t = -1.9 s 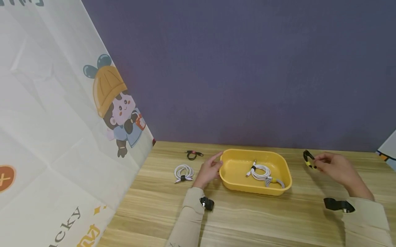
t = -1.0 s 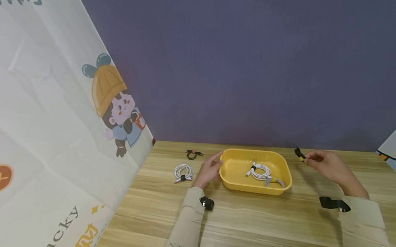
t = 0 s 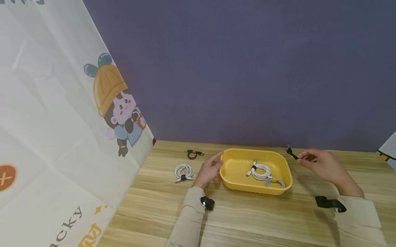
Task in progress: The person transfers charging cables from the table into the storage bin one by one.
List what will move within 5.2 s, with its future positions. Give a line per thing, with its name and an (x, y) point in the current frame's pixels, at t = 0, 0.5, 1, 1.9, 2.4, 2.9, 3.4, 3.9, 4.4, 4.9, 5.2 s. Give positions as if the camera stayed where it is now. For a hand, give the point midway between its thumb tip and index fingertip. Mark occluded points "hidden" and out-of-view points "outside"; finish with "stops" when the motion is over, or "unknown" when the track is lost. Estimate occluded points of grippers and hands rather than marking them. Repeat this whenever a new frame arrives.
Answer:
black cable with yellow tie: (293, 154) (288, 156) (281, 157) (266, 164) (260, 169) (255, 176) (255, 179) (254, 181) (252, 182) stops
right hand: (300, 160) (296, 161) (289, 162) (274, 170) (268, 175) (264, 180) (262, 183) (261, 186) (260, 187) (258, 192) (259, 191)

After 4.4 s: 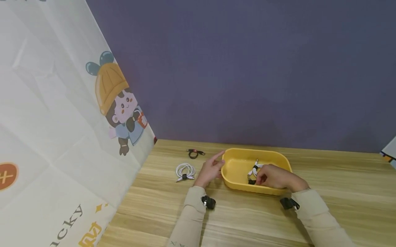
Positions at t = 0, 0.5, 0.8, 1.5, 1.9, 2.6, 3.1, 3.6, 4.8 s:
right hand: (262, 187) (259, 192) (261, 191) (275, 166) (286, 163) (289, 166) stops

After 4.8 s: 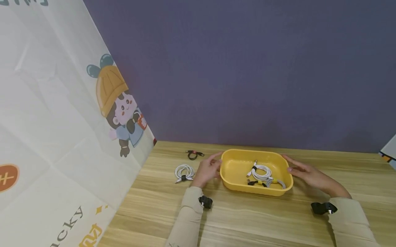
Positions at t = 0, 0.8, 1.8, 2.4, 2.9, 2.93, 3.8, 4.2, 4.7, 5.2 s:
coiled white cable with black tie: (184, 173) (184, 173) (186, 173) (185, 173) (184, 170) (184, 170) (188, 167) (191, 166) (195, 162) (197, 158)
left hand: (223, 157) (180, 164) (181, 173) (181, 174) (181, 171) (181, 171) (186, 166) (189, 164) (192, 160) (194, 157)

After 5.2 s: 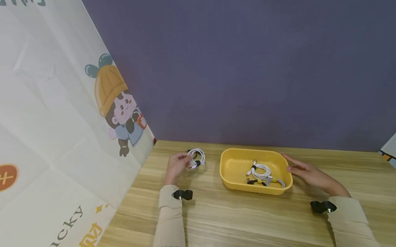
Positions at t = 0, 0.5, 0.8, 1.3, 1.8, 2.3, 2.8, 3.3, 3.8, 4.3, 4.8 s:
coiled white cable with black tie: (196, 158) (200, 154) (205, 153) (211, 153) (216, 153) (220, 153) (225, 154) (228, 154) (232, 156) (234, 158) (237, 161)
left hand: (194, 156) (198, 153) (203, 152) (209, 152) (215, 152) (218, 152) (223, 153) (226, 154) (230, 156) (233, 158) (236, 159)

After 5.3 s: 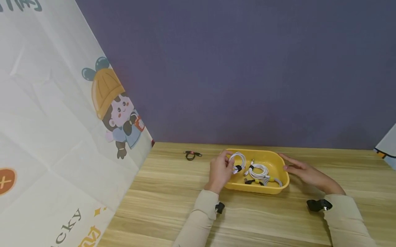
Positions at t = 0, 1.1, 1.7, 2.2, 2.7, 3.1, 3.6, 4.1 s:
left hand: (236, 158) (236, 158) (233, 162) (232, 164) (233, 163) (234, 159) (230, 155) (209, 153)

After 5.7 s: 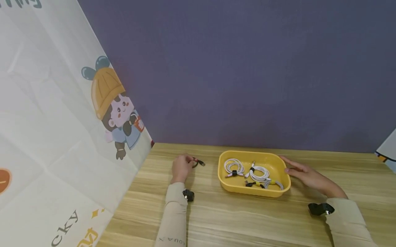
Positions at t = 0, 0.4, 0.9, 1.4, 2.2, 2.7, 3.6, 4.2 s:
black cable with red tie: (196, 162) (195, 162) (197, 165) (197, 167) (197, 164) (199, 160) (201, 153) (207, 151)
left hand: (194, 162) (192, 167) (191, 169) (192, 169) (192, 165) (195, 159) (198, 151) (203, 148)

